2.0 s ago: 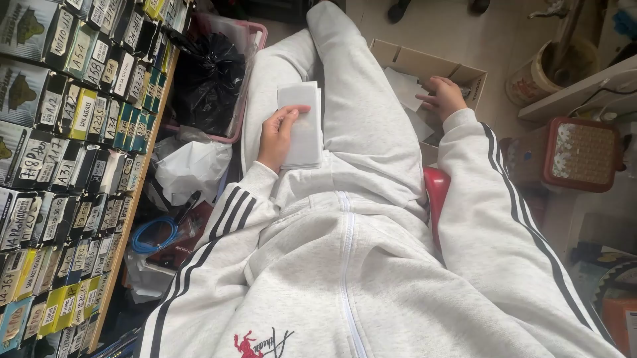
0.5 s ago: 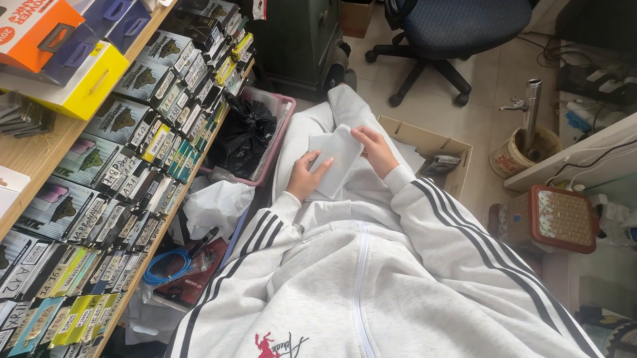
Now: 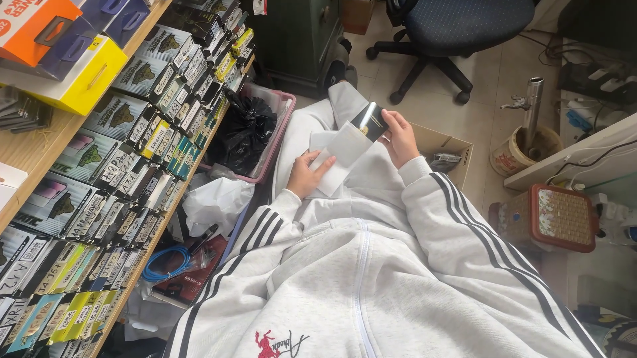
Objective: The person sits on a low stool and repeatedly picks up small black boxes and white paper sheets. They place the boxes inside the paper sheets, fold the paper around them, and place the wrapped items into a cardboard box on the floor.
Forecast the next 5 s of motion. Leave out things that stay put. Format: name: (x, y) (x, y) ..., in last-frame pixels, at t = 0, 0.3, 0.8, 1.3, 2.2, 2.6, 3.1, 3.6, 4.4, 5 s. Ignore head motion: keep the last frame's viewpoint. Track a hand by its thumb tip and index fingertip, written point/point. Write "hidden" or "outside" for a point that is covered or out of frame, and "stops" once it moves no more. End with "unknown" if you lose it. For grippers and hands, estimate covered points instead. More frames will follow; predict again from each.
black screen protector with gold print: (360, 132) (361, 119) (346, 131) (339, 131) (347, 135) (346, 138) (345, 135) (346, 135) (335, 129) (338, 129)
white paper sleeve: (338, 158) (334, 156) (330, 158) (326, 157) (329, 159) (331, 161) (329, 160) (329, 159) stops
left hand: (337, 157)/(333, 158) (332, 151)/(330, 153) (327, 145)/(329, 152) (319, 144)/(322, 150) (319, 149)/(321, 153) (323, 149)/(323, 153) (325, 148)/(327, 153) (318, 150)/(321, 154) (308, 147)/(313, 153) (317, 145)/(321, 152)
right hand: (381, 111)/(379, 117) (371, 115)/(369, 119) (357, 120)/(356, 126) (340, 139)/(330, 125) (334, 159)/(322, 143) (356, 126)/(362, 105) (343, 139)/(334, 124) (330, 160)/(318, 143) (333, 161)/(321, 141) (352, 130)/(351, 109)

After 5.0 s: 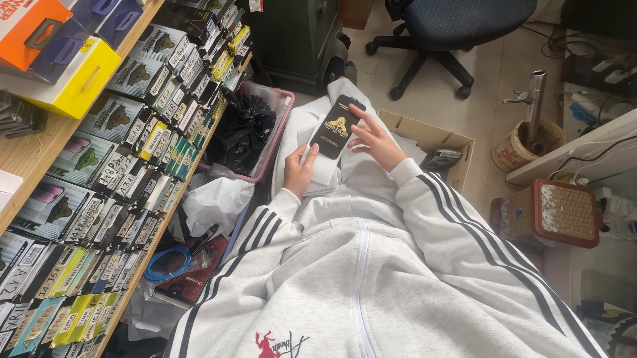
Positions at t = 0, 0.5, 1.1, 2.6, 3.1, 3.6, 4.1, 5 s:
right hand: (351, 127)/(350, 105) (333, 162)/(319, 142) (339, 142)/(338, 113) (340, 141)/(338, 114) (350, 129)/(354, 104) (332, 168)/(316, 155) (351, 125)/(363, 98) (351, 127)/(354, 102)

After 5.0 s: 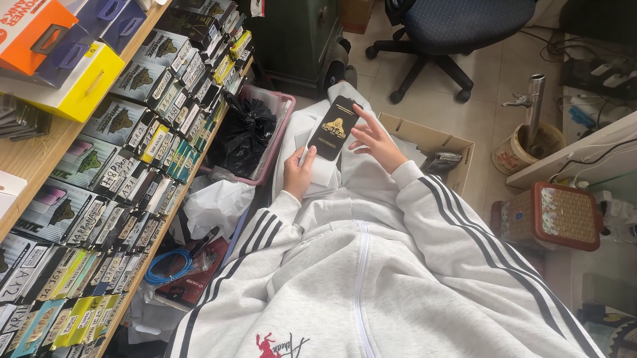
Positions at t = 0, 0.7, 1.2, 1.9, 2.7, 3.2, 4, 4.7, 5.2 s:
black screen protector with gold print: (333, 127) (343, 132) (344, 135) (346, 136) (345, 135) (337, 130) (338, 130) (341, 130) (342, 134)
right hand: (352, 130)/(354, 105) (336, 157)/(322, 143) (346, 132)/(353, 103) (346, 132)/(348, 107) (346, 134)/(345, 110) (328, 161)/(318, 136) (356, 126)/(360, 102) (335, 149)/(325, 133) (332, 158)/(324, 132)

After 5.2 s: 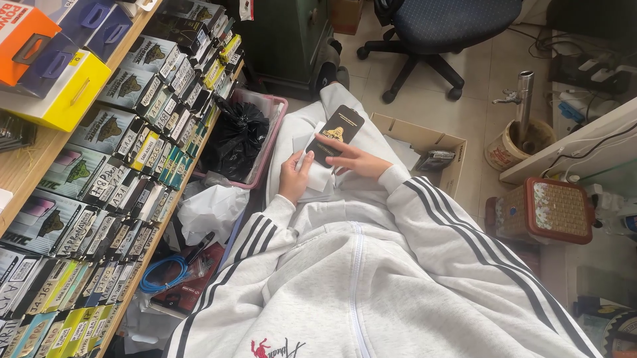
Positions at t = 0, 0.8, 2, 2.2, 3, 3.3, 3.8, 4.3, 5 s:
black screen protector with gold print: (334, 135) (334, 133) (337, 134) (348, 121) (350, 112) (337, 128) (335, 133) hidden hidden
white paper sleeve: (320, 160) (322, 161) (323, 163) (324, 164) (325, 164) (327, 166) (325, 165) (320, 166) (373, 116)
left hand: (309, 151)/(313, 153) (312, 150)/(317, 154) (308, 153)/(316, 161) (312, 150)/(318, 158) (317, 152)/(321, 159) (320, 152)/(325, 159) (316, 153)/(318, 166) (311, 151)/(317, 158) (308, 149)/(324, 153)
right hand: (324, 160)/(315, 134) (341, 130)/(343, 120) (340, 132)/(336, 129) (353, 119)/(352, 118) (358, 116)/(352, 110) (343, 130)/(336, 120) (342, 130)/(347, 104) (331, 146)/(329, 134) (401, 104)/(401, 96)

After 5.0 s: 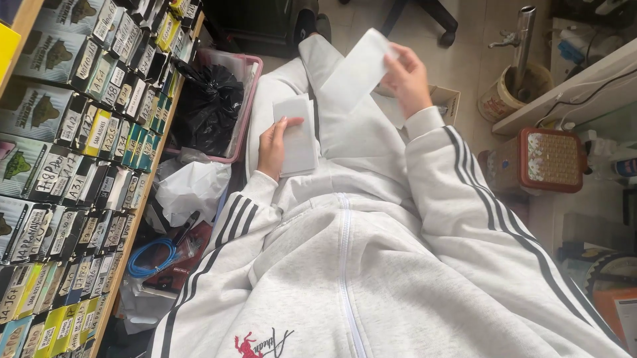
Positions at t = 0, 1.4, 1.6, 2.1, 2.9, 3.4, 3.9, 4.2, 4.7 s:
white paper sleeve: (355, 73) (392, 112) (389, 109) hidden hidden hidden hidden hidden hidden
white paper sleeve: (294, 134) (300, 137) (297, 137) (298, 134) (299, 133) (302, 134) (308, 137) (308, 136) (313, 129)
left hand: (283, 118)/(303, 120) (294, 121)/(308, 120) (296, 130)/(301, 116) (300, 131)/(282, 108) (287, 122)/(318, 124) (284, 122)/(316, 125) (293, 126)/(323, 131) (292, 125)/(320, 129) (309, 134)/(319, 130)
right hand: (386, 56)/(386, 46) (393, 119)/(401, 113) (384, 94)/(387, 93) (310, 100)/(317, 109) (311, 104)/(309, 98) (318, 94)/(316, 105) (320, 92)/(323, 111) (321, 97)/(322, 111) (331, 80)/(323, 86)

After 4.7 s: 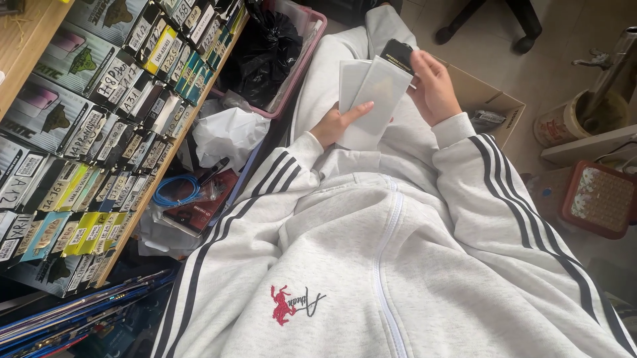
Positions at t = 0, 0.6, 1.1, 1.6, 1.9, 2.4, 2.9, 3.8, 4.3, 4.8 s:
stack of white paper sleeves: (354, 102) (352, 110) (357, 113) (359, 113) (359, 114) (359, 116) (353, 108) stops
black screen protector with gold print: (386, 80) (399, 71) (384, 85) (406, 61) (401, 65) (402, 61) (438, 44) (403, 60) (389, 68) (378, 69)
white paper sleeve: (375, 102) (386, 91) (375, 107) (378, 103) (374, 105) (372, 104) (366, 107) (363, 106) (362, 106) (357, 106)
left hand: (371, 106)/(379, 105) (366, 90)/(330, 50) (362, 103)/(364, 112) (364, 98)/(367, 109) (362, 95)/(367, 108) (363, 100)/(361, 113) (358, 92)/(367, 99) (361, 94)/(368, 96) (359, 92)/(365, 99) (351, 89)/(359, 97)
right hand: (413, 53)/(401, 58) (420, 49)/(406, 53) (401, 61)/(387, 68) (443, 39)/(423, 39) (429, 46)/(413, 47) (396, 61)/(387, 64) (446, 41)/(431, 40) (404, 60)/(390, 60) (391, 63)/(390, 64) (373, 93)/(351, 85)

